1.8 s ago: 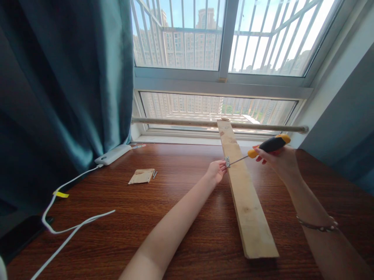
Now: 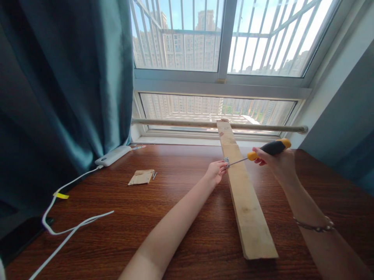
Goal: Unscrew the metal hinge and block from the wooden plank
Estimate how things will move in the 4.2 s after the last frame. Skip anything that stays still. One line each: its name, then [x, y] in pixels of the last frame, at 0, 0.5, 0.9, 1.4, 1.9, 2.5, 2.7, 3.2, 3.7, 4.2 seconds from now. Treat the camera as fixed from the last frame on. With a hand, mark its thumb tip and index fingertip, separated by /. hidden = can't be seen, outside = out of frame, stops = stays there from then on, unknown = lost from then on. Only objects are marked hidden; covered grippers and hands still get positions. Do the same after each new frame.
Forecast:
black and yellow screwdriver: [262, 152] [262, 152] [262, 152] [260, 150] [262, 150] [277, 155] [260, 166] [249, 167] stops
right hand: [254, 148]/[257, 153] [255, 148]/[259, 154] [254, 149]/[257, 154] [257, 156]/[258, 144] [255, 148]/[259, 151] [272, 142]/[272, 146] [253, 158]/[258, 155] [244, 168]/[247, 163] [244, 169]/[246, 164] [243, 170]/[248, 170]

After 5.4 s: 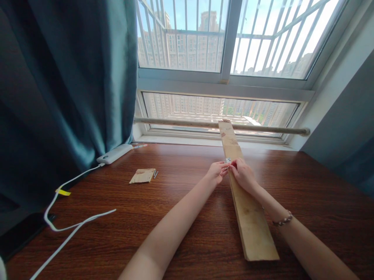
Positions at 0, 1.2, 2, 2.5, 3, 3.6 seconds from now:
small metal hinge: [228, 162] [228, 162] [227, 162] [228, 162] [227, 160] [234, 155]
left hand: [231, 165]/[231, 162] [234, 165]/[230, 164] [231, 164]/[229, 163] [230, 165]/[229, 162] [233, 163]/[231, 163] [237, 157]/[233, 157]
right hand: [231, 165]/[232, 166] [231, 165]/[232, 166] [230, 166]/[231, 167] [238, 158]/[237, 158] [231, 158]/[228, 158] [236, 152]/[234, 152]

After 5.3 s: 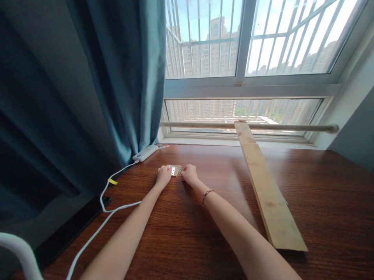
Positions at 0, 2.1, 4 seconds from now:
black and yellow screwdriver: hidden [277, 175] [267, 174]
left hand: [170, 167]/[171, 170] [253, 169]/[256, 172] unknown
right hand: [181, 174]/[181, 173] [279, 179]/[266, 175] [273, 184]/[272, 179]

